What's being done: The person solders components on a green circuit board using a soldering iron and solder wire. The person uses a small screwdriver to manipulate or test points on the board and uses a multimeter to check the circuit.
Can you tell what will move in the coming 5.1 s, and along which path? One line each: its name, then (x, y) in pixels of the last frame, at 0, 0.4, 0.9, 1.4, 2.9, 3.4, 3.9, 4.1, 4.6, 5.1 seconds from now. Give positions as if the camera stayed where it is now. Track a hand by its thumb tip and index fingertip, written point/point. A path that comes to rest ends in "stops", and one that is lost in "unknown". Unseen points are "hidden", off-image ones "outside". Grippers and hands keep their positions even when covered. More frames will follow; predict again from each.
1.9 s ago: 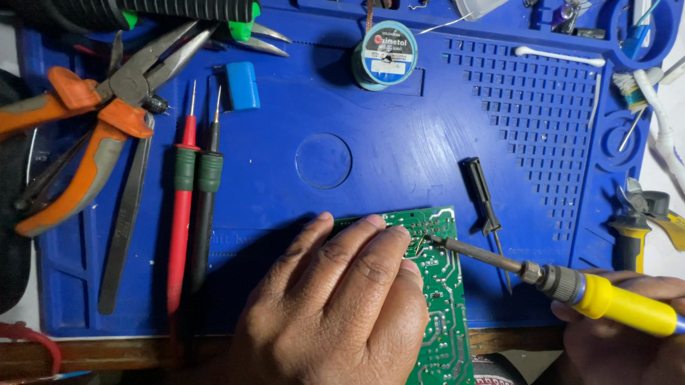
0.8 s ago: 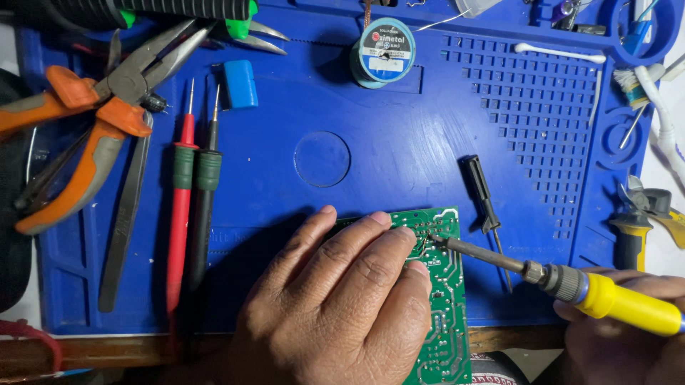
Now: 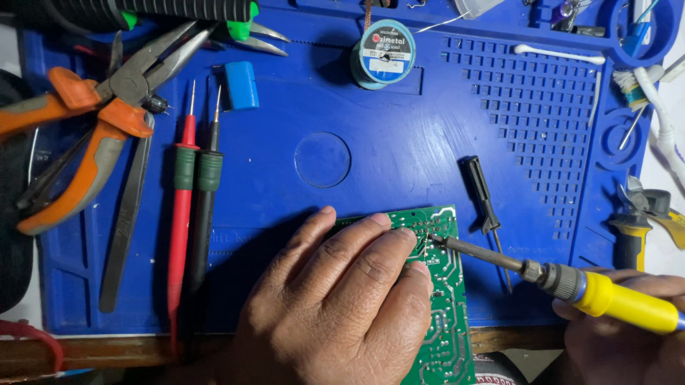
green circuit board: (436, 294) (435, 294) (433, 292) (432, 292) (441, 296) (387, 335) (386, 350) (394, 331) (392, 251) (397, 251)
yellow and blue soldering iron: (594, 295) (593, 293) (593, 293) (593, 294) (600, 288) (638, 258) (586, 312) (659, 295) (642, 309) (624, 308)
short piece of thin wire: (424, 248) (423, 248) (421, 246) (421, 245) (428, 254) (349, 356) hidden hidden hidden hidden
left hand: (417, 271)/(416, 281) (415, 269)/(414, 280) (411, 264)/(411, 280) (410, 264)/(410, 280) (417, 280)/(415, 291) (338, 359)/(337, 356) (364, 318)/(359, 307) (376, 334)/(372, 356) (420, 317)/(411, 317) (419, 308)/(417, 307)
right hand: (617, 302)/(610, 302) (583, 287)/(614, 297) (585, 294)/(615, 298) (674, 308)/(617, 306) (658, 313)/(621, 298) (681, 287)/(598, 260) outside/(635, 317) outside outside outside

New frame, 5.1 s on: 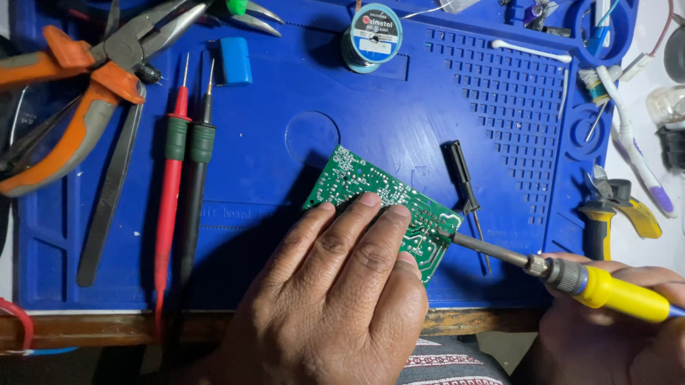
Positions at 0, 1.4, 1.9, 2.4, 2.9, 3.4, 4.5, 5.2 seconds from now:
right hand: outside/(668, 297) outside outside/(662, 277) (684, 303)/(632, 276) outside/(624, 273) outside/(681, 288) outside/(680, 287) (678, 285)/(652, 278)

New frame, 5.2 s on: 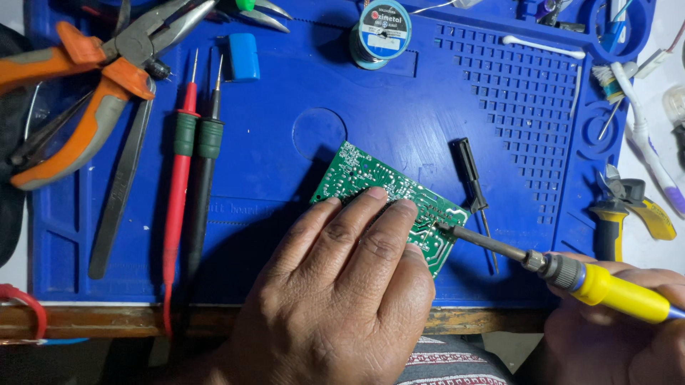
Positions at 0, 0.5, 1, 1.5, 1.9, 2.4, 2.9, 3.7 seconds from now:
green circuit board: (391, 207) (389, 208) (390, 207) (390, 207) (391, 207) (390, 206) (401, 219) (385, 275)
yellow and blue soldering iron: (592, 283) (590, 282) (598, 284) (596, 284) (594, 283) (588, 279) (587, 279) (626, 274)
left hand: (415, 254)/(408, 259) (415, 251)/(408, 258) (415, 252)/(408, 258) (415, 250)/(410, 258) (416, 253)/(410, 258) (415, 251)/(409, 258) (401, 236)/(400, 243) (337, 384)/(400, 197)
right hand: outside/(666, 280) outside outside/(646, 304) outside/(632, 294) outside/(674, 290) outside/(676, 297) (682, 325)/(656, 285) outside

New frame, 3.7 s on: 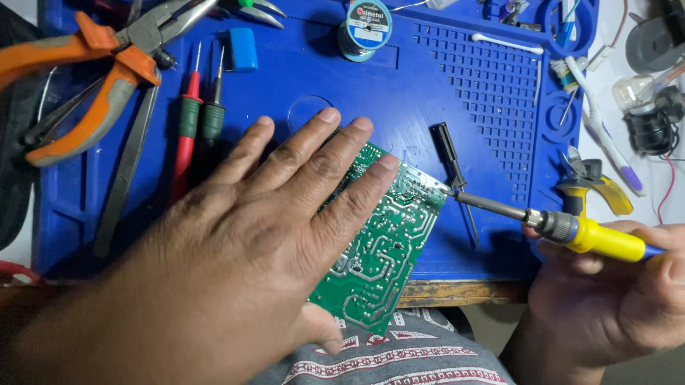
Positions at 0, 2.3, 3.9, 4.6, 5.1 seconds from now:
green circuit board: (377, 241) hidden hidden (381, 203) (374, 204)
yellow and blue soldering iron: (586, 235) outside outside (660, 82) (628, 83)
black soldering iron stand: hidden outside outside (542, 10) (523, 27)
right hand: (668, 270)/(644, 234) outside outside (569, 91)/(608, 25) (629, 204)/(634, 168)

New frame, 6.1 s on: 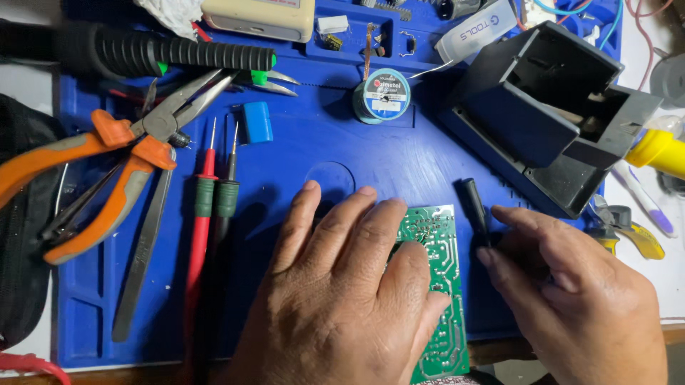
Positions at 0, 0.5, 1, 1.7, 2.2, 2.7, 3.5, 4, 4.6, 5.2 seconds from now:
green circuit board: (430, 289) (436, 271) (441, 271) (455, 299) (457, 314) (458, 311) (470, 325) (468, 326) (463, 325) (457, 327)
small black screwdriver: (481, 225) (587, 280) (572, 237) (588, 310) (589, 317) (574, 300) (587, 316) (582, 310) stops
left hand: (447, 293)/(410, 265) (423, 250)/(418, 261) (423, 250)/(424, 257) (435, 280)/(425, 294) (450, 297)/(429, 306) (456, 289)/(431, 295) (450, 294)/(439, 316) (451, 294)/(436, 311) (439, 284)/(437, 298) (436, 287)/(436, 288)
right hand: (487, 258)/(498, 211) (564, 308)/(563, 277) (536, 257)/(566, 228) (550, 318)/(571, 300) (541, 307)/(559, 298) (532, 297)/(553, 292) (545, 312)/(561, 304) (541, 304)/(555, 300) (535, 299)/(555, 299) (529, 300)/(557, 303)

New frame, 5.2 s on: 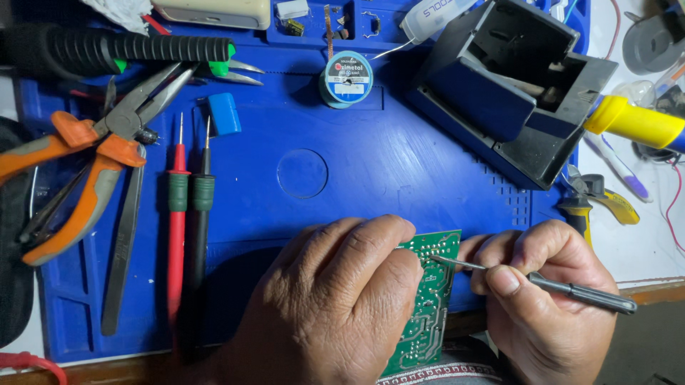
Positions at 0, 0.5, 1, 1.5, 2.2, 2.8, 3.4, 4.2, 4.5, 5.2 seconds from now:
left hand: (403, 266)/(405, 267) (404, 265)/(401, 265) (407, 263)/(403, 264) (405, 261)/(399, 271) (405, 261)/(399, 269) (407, 258)/(401, 266) (407, 263)/(398, 272) (403, 267)/(393, 285) (407, 266)/(394, 283) (402, 268)/(393, 278)
right hand: (497, 272)/(525, 273) (496, 274)/(523, 274) (510, 276)/(526, 273) (501, 278)/(522, 274) (499, 280)/(521, 273) (497, 278)/(520, 275) (492, 274)/(519, 275) (494, 276)/(519, 275) (493, 280)/(518, 276) (488, 284)/(517, 283)

